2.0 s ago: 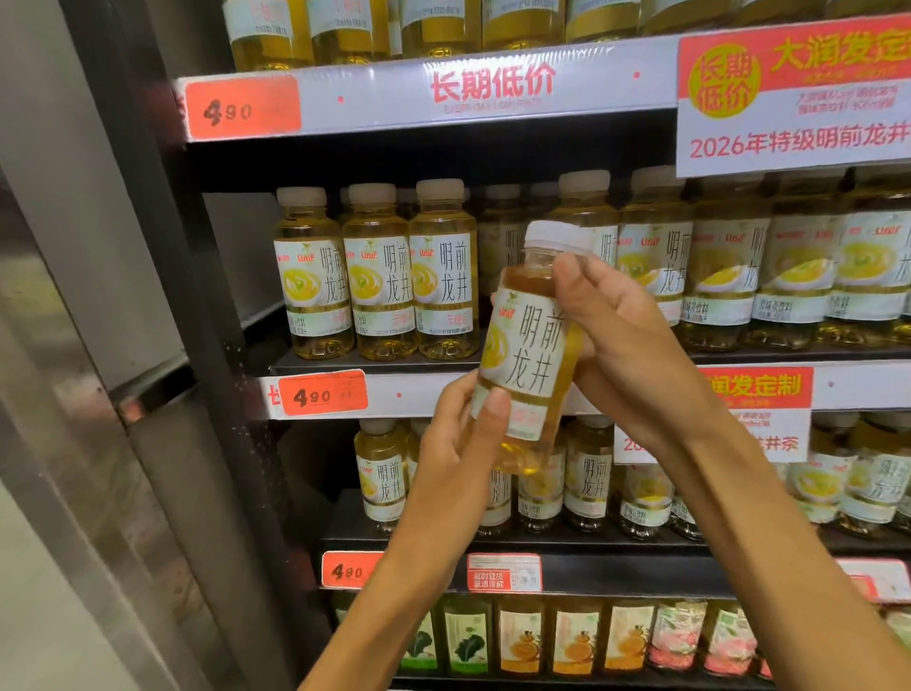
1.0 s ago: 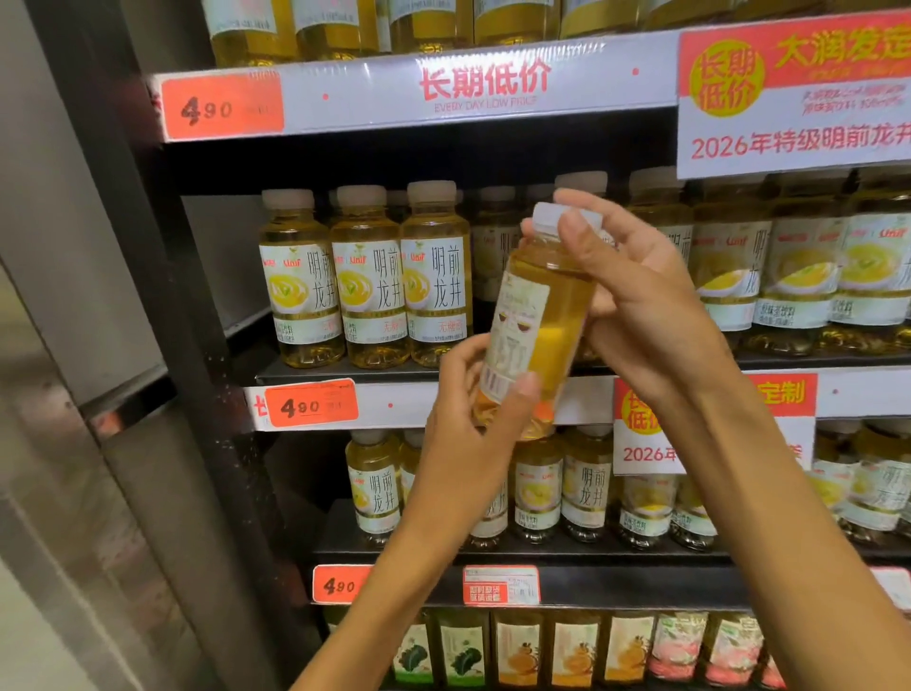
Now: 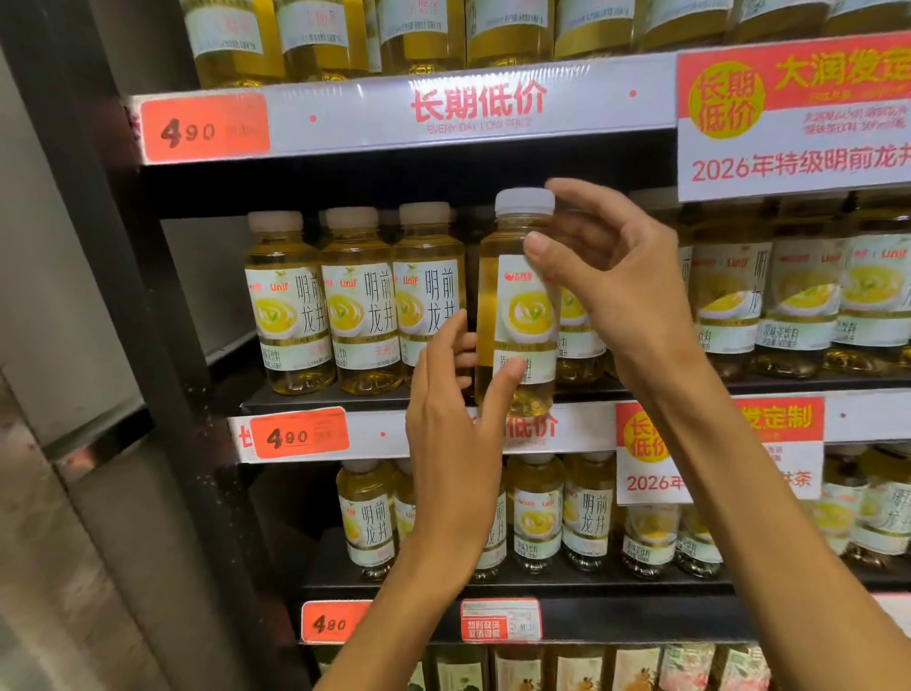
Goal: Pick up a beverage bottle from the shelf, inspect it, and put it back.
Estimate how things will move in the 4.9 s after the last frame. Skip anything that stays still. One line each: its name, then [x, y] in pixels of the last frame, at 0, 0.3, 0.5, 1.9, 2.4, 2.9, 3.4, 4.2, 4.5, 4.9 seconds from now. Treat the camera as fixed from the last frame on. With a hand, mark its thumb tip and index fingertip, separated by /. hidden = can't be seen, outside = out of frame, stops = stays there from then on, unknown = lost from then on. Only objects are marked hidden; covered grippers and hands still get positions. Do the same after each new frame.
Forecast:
white-capped green tea bottle: [520, 302] [514, 297] [509, 298] [498, 293] stops
white-capped green tea bottle: [576, 303] [576, 303] [576, 303] [584, 290] [586, 322] [632, 372] [696, 409] [701, 418] [678, 419] [674, 412]
left hand: [522, 359]/[474, 308] [540, 371]/[479, 317] [541, 375]/[466, 314] [562, 387]/[519, 327] [628, 400]/[544, 313] [617, 431]/[615, 387] [669, 434]/[681, 410] [675, 435]/[703, 418] [612, 418]/[702, 432] [675, 424]/[690, 394]
right hand: [529, 243]/[547, 182] [514, 234]/[530, 179] [538, 249]/[544, 189] [541, 289]/[598, 196] [561, 274]/[600, 190] [680, 226]/[623, 207] [713, 275]/[674, 249] [697, 256]/[651, 259] [718, 258]/[641, 235] [678, 264]/[612, 280]

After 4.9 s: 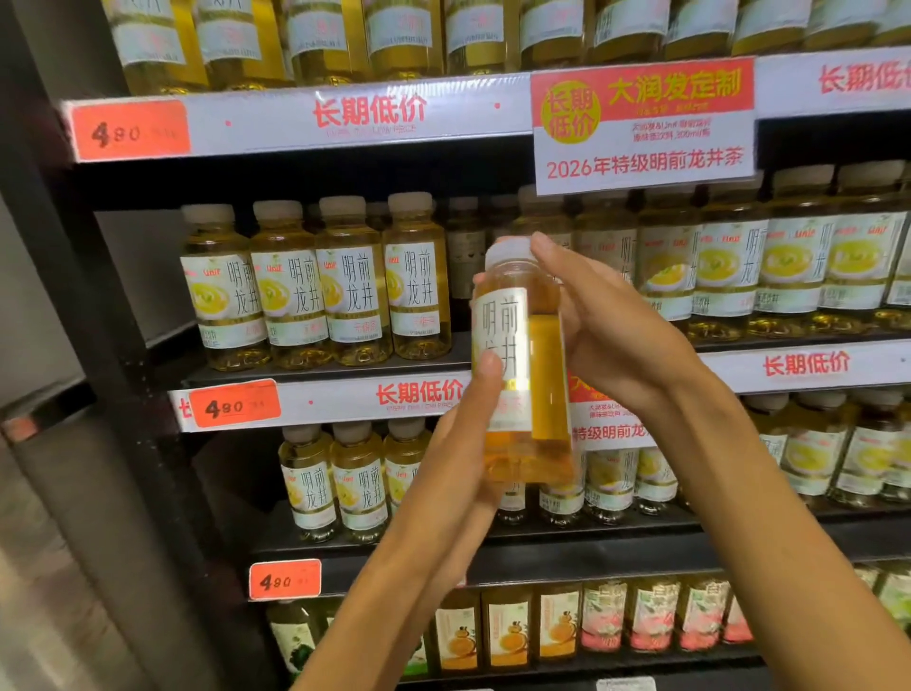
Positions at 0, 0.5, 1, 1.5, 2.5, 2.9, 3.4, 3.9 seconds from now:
white-capped green tea bottle: [522, 363] [508, 378] [508, 378] [504, 338] [496, 308] [479, 291] [477, 281] [477, 274]
left hand: [507, 367]/[539, 350] [551, 350]/[598, 361] [485, 348]/[560, 344] [521, 409]/[520, 358] [521, 387]/[469, 317] [507, 365]/[441, 295] [500, 351]/[447, 300] [495, 345]/[447, 298]
right hand: [522, 245]/[484, 260] [517, 277]/[478, 302] [494, 281]/[466, 323] [526, 257]/[496, 231] [496, 251]/[514, 208] [473, 248]/[498, 201] [482, 245]/[502, 204] [480, 263]/[501, 212]

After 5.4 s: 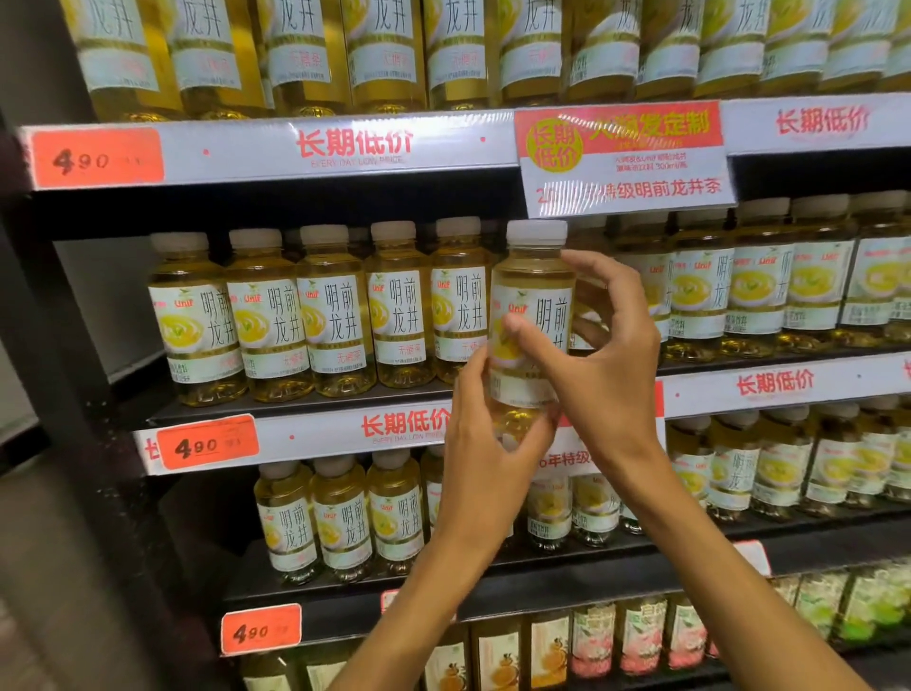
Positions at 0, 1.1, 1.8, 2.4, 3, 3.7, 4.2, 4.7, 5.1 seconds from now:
white-capped green tea bottle: [530, 331] [526, 433] [616, 426] [681, 428] [658, 441] [606, 394] [635, 387] [612, 386] [607, 385]
left hand: [556, 409]/[500, 337] [478, 457]/[531, 425] [585, 428]/[613, 412] [676, 438]/[696, 424] [647, 408]/[719, 414] [624, 478]/[598, 412] [641, 478]/[593, 387] [584, 407]/[619, 386] [616, 408]/[613, 395]
right hand: [511, 313]/[562, 256] [525, 315]/[491, 291] [607, 304]/[579, 288] [658, 310]/[621, 304] [574, 349]/[595, 388] [613, 350]/[582, 284] [650, 359]/[614, 280] [638, 274]/[586, 264] [639, 283]/[579, 279]

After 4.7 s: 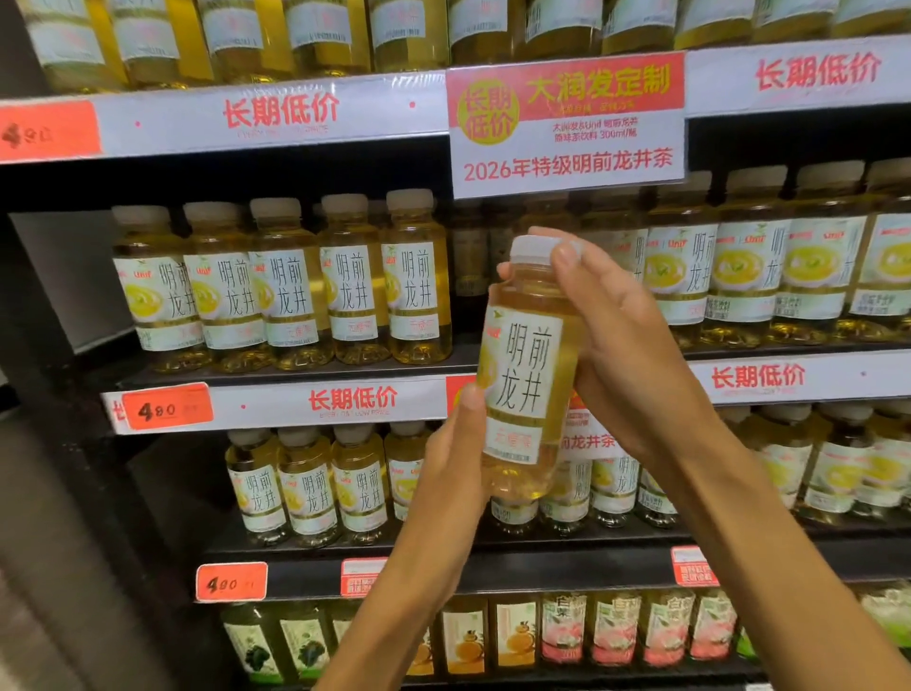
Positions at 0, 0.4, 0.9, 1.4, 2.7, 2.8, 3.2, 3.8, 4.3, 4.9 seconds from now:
white-capped green tea bottle: [524, 370] [523, 368] [526, 362] [519, 368] [484, 288] [484, 287] [481, 278] stops
white-capped green tea bottle: [545, 228] [545, 228] [545, 228] [545, 228] [545, 228] [545, 228] [545, 228] [544, 269] [559, 277] [616, 327]
left hand: [485, 390]/[540, 371] [519, 393]/[541, 380] [513, 392]/[532, 368] [470, 371]/[549, 381] [514, 352]/[450, 285] [511, 356]/[447, 291] [496, 352]/[456, 301] [523, 347]/[505, 300] [558, 347]/[518, 291] [631, 406]/[575, 315]
right hand: [552, 249]/[515, 239] [558, 260]/[511, 255] [538, 260]/[515, 230] [534, 274]/[504, 236] [465, 254]/[511, 208] [477, 252]/[510, 216] [488, 271]/[507, 228] [542, 248]/[587, 250] [538, 243]/[591, 202] [619, 237]/[597, 220]

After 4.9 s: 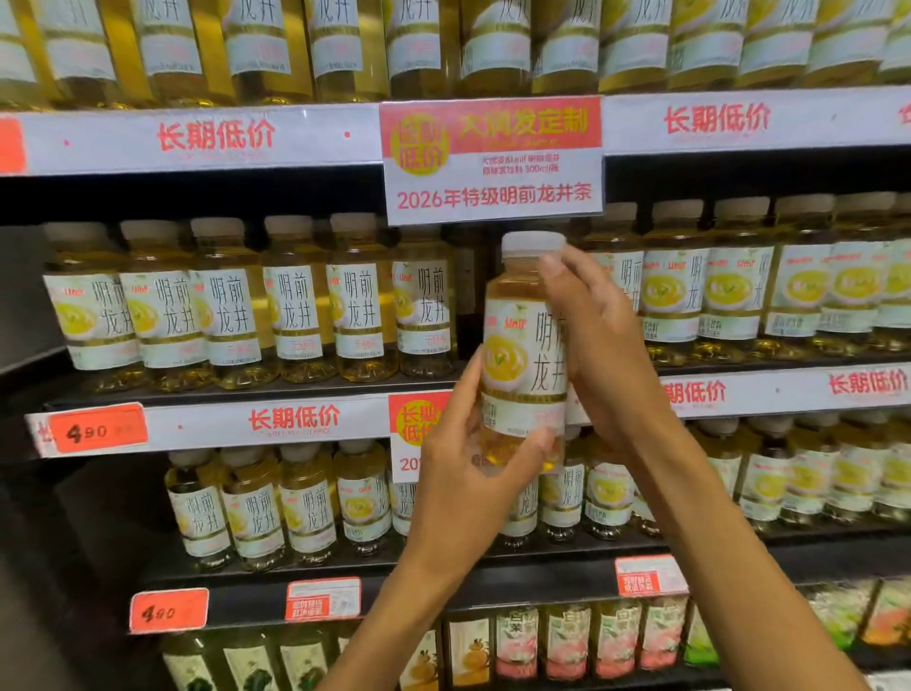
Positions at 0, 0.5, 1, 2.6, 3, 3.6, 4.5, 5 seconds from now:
white-capped green tea bottle: [525, 352] [570, 409] [564, 433] hidden [508, 398] [518, 370] [528, 396] [511, 385]
left hand: [552, 425]/[503, 337] [556, 426]/[574, 403] [500, 422]/[579, 420] unknown
right hand: [535, 266]/[523, 248] [585, 269]/[515, 289] [586, 284]/[526, 300] unknown

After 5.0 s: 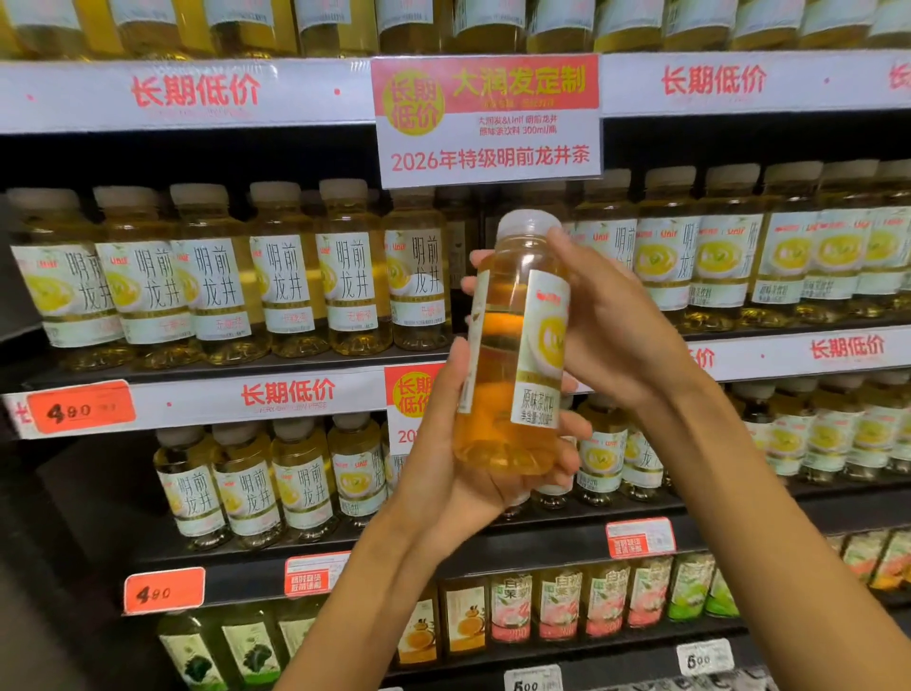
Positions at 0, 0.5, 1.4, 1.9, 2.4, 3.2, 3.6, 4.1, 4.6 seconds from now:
white-capped green tea bottle: [515, 345] [515, 290] [487, 272] [478, 262] [479, 260] [479, 260] [479, 260] [479, 260] hidden
white-capped green tea bottle: [545, 249] [545, 249] [545, 249] [545, 249] [545, 249] [573, 278] [575, 321] [544, 382] [633, 340]
left hand: [481, 340]/[580, 377] [537, 348]/[481, 297] [509, 319]/[449, 276] [493, 315]/[449, 263] [508, 319]/[477, 264] [602, 359]/[539, 264] [587, 411]/[546, 332] [595, 474]/[559, 408] [670, 420]/[626, 353]
right hand: [547, 236]/[493, 244] [533, 201]/[529, 204] [487, 249]/[513, 191] [477, 245]/[510, 232] [540, 245]/[583, 205] [542, 248]/[609, 201] [615, 211]/[579, 211] [559, 272]/[551, 240] [636, 226]/[590, 232]

